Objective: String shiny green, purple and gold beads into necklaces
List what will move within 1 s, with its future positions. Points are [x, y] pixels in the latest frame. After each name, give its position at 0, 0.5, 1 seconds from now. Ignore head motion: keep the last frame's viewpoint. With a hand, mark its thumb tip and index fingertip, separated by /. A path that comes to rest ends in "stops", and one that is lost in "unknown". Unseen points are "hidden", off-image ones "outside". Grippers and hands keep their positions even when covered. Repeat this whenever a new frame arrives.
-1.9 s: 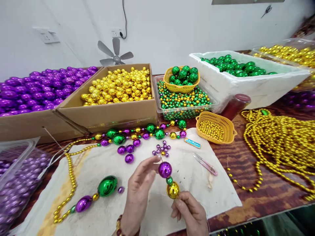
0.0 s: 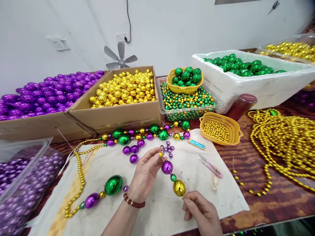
long threading needle: [164, 161] [179, 162] [196, 164]
large gold bead: [179, 188] [174, 184] [172, 191]
small green bead: [173, 178] [173, 173] [179, 183]
large purple bead: [167, 168] [174, 163] [186, 176]
small gold bead: [161, 154] [174, 154] [193, 169]
left hand: [159, 155]/[162, 150] [174, 152]/[177, 149] [194, 167]/[198, 167]
right hand: [187, 198]/[185, 207] [182, 186]/[180, 191] [201, 158]/[200, 163]

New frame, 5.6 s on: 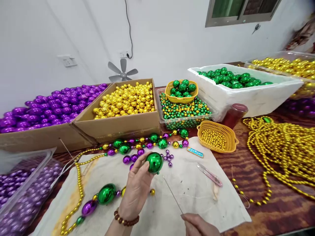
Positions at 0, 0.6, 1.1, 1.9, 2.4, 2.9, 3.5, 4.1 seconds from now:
long threading needle: hidden hidden [175, 201] [165, 168] [174, 173] [171, 179] [168, 179] [170, 176]
large green oval bead: [154, 163] [152, 163] [163, 179] [169, 183] [182, 192] [180, 197] [179, 199] [178, 191]
small purple bead: hidden hidden hidden hidden [159, 166] [160, 163] [160, 164] [166, 168]
left hand: [149, 163]/[149, 152] [146, 162]/[147, 154] [161, 186]/[157, 168] [170, 189]/[165, 171] [159, 168]/[162, 166] [158, 161]/[162, 159] [158, 164]/[162, 158] [165, 168]/[166, 159]

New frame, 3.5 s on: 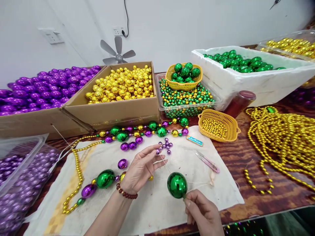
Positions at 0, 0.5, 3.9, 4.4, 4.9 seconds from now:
large green oval bead: [177, 185] [176, 178] [193, 166] stops
small purple bead: [158, 151] [164, 156] [203, 184] stops
left hand: [156, 152]/[161, 146] [163, 156]/[165, 147] [155, 139]/[158, 132] [154, 140]/[157, 131] [158, 142]/[160, 136]
right hand: [186, 197]/[186, 207] [184, 190]/[183, 200] unknown

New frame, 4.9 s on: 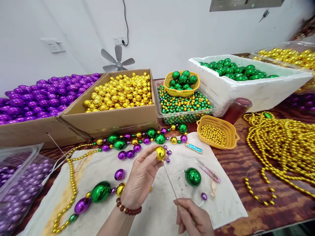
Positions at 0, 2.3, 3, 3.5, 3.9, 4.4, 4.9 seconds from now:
long threading needle: [170, 181] hidden hidden [163, 168] [162, 173] [162, 175] [159, 175]
large gold bead: [160, 153] hidden hidden [172, 189] [171, 195] [173, 196] [170, 198]
small green bead: hidden [167, 140] [164, 149] [168, 178] [167, 186] [168, 188] [166, 189]
large purple bead: [120, 174] [120, 174] [120, 174] [120, 174] [125, 166] [152, 162] [151, 155]
left hand: [156, 153]/[159, 146] [166, 140]/[171, 138] [163, 149]/[168, 144] [122, 168]/[120, 167] [128, 168]/[127, 157] [152, 169]/[152, 155] [150, 159]/[148, 147]

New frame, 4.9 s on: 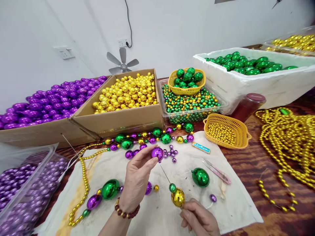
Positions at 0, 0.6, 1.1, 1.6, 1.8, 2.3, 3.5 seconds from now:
long threading needle: [165, 174] [167, 172] [172, 178] [189, 173] [196, 171] [216, 165] [303, 146]
large gold bead: [178, 197] [178, 195] [179, 194] [179, 188] [177, 187] [201, 201] [204, 189]
small green bead: [173, 188] [173, 185] [175, 185] [174, 177] [174, 175] [203, 173] hidden
large purple bead: [157, 155] [160, 156] [168, 167] [169, 165] [173, 162] [217, 176] [231, 185]
left hand: [156, 158]/[154, 146] [159, 158]/[157, 146] [167, 174]/[164, 159] [167, 164]/[168, 155] [170, 160]/[174, 155] [218, 173]/[216, 168] [238, 187]/[241, 186]
right hand: [185, 209]/[181, 214] [186, 208]/[181, 213] [185, 205]/[180, 209] [184, 198]/[182, 202] [180, 196]/[179, 203] [218, 168]/[214, 168] [279, 166]/[275, 171]

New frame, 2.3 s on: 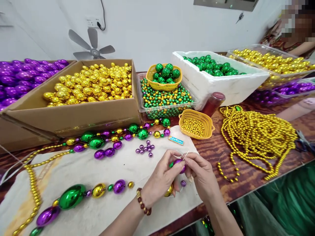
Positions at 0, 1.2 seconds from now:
long threading needle: [185, 156] [241, 134]
large gold bead: [169, 190] [174, 179]
large purple bead: [180, 166] [193, 171]
left hand: [184, 162]/[184, 158] [200, 172]/[203, 171]
right hand: [185, 158]/[183, 159] [228, 151]/[225, 155]

